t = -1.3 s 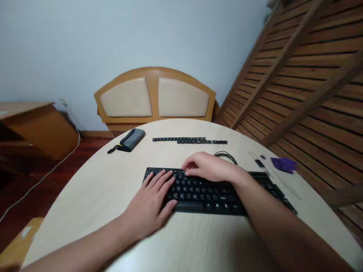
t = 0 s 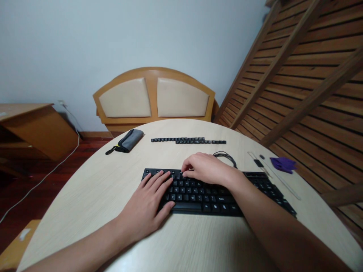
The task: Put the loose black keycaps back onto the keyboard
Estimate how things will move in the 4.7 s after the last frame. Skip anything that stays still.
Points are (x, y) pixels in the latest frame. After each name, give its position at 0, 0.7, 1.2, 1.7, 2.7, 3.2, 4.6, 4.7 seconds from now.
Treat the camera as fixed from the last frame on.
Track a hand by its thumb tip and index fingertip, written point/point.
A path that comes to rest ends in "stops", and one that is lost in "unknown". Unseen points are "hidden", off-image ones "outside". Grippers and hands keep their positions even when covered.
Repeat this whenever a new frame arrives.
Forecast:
black keycap: (178, 142) (178, 142) (178, 142) (178, 142) (186, 164) (190, 172) (189, 176) (189, 177)
left hand: (172, 202)/(174, 180) (187, 199)/(185, 177) (186, 199)/(185, 180) (187, 200)/(183, 177) (186, 199)/(183, 177) (184, 203)/(182, 177) stops
right hand: (186, 174)/(184, 174) (186, 175)/(185, 177) (188, 175)/(185, 177) (183, 157)/(180, 156) (188, 164)/(186, 164) (190, 175)/(188, 174) stops

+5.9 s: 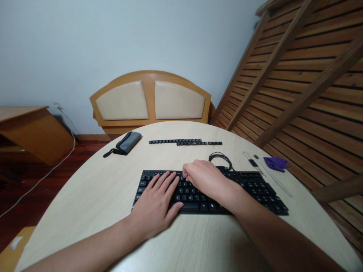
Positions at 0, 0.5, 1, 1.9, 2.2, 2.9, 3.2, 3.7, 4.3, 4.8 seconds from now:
black keycap: (179, 144) (179, 144) (179, 144) (187, 163) (191, 172) (191, 176) stops
right hand: (190, 175)/(187, 177) (190, 175)/(185, 176) (183, 158)/(180, 151) (189, 164)/(185, 163) (193, 174)/(187, 174) (193, 177)/(188, 177) stops

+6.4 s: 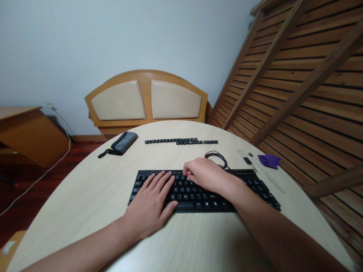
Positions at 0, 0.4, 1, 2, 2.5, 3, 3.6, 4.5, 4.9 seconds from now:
black keycap: (178, 143) (178, 143) (177, 144) (195, 168) (193, 174) stops
right hand: (191, 175)/(185, 177) (186, 174)/(184, 174) (179, 152)/(174, 141) (197, 170)/(192, 169) (194, 177)/(189, 176) (194, 179)/(188, 175) (195, 177)/(192, 177) stops

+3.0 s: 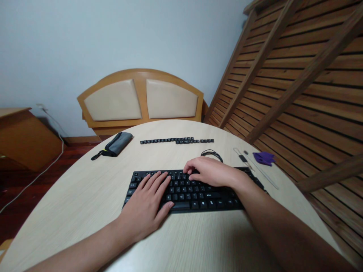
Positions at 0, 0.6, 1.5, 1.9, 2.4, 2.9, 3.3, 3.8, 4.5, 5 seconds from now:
black keyboard: (199, 189) (199, 189) (199, 189) (199, 189) (199, 189) (199, 189) (199, 189) (191, 192) (181, 194) (181, 194)
black keycap: (178, 142) (178, 142) (178, 142) (178, 142) (178, 142) (178, 142) (178, 142) (178, 142) (178, 142) (176, 155)
left hand: (172, 202)/(171, 178) (171, 202)/(172, 178) (172, 202)/(172, 178) (172, 202)/(172, 178) (172, 202)/(172, 178) (172, 201)/(172, 178) (172, 202)/(172, 178) (166, 196)/(164, 174) (182, 214)/(179, 181) (182, 213)/(179, 182)
right hand: (190, 178)/(185, 175) (191, 177)/(188, 176) (191, 175)/(188, 176) (191, 175)/(189, 177) (191, 175)/(189, 176) (193, 172)/(190, 176) (192, 175)/(190, 178) (194, 179)/(189, 174) (181, 154)/(177, 143) (178, 155)/(176, 157)

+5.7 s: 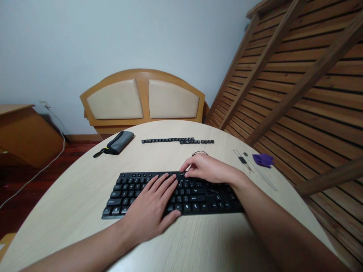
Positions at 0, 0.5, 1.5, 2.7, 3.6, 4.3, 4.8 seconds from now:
black keycap: (184, 174) (182, 177) (180, 180) (180, 180) (180, 180) (181, 180) hidden

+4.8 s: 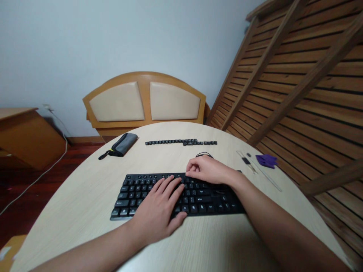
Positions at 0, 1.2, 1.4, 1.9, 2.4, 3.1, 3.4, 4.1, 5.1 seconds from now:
black keycap: (185, 144) (191, 166) (192, 168) (191, 175) (192, 177) stops
right hand: (188, 175)/(187, 174) (193, 164)/(189, 166) (193, 167)/(188, 167) (193, 176)/(188, 177) (193, 178)/(188, 179) (193, 178)/(189, 178) (193, 180)/(189, 178) (194, 180)/(190, 180) (195, 177)/(191, 179)

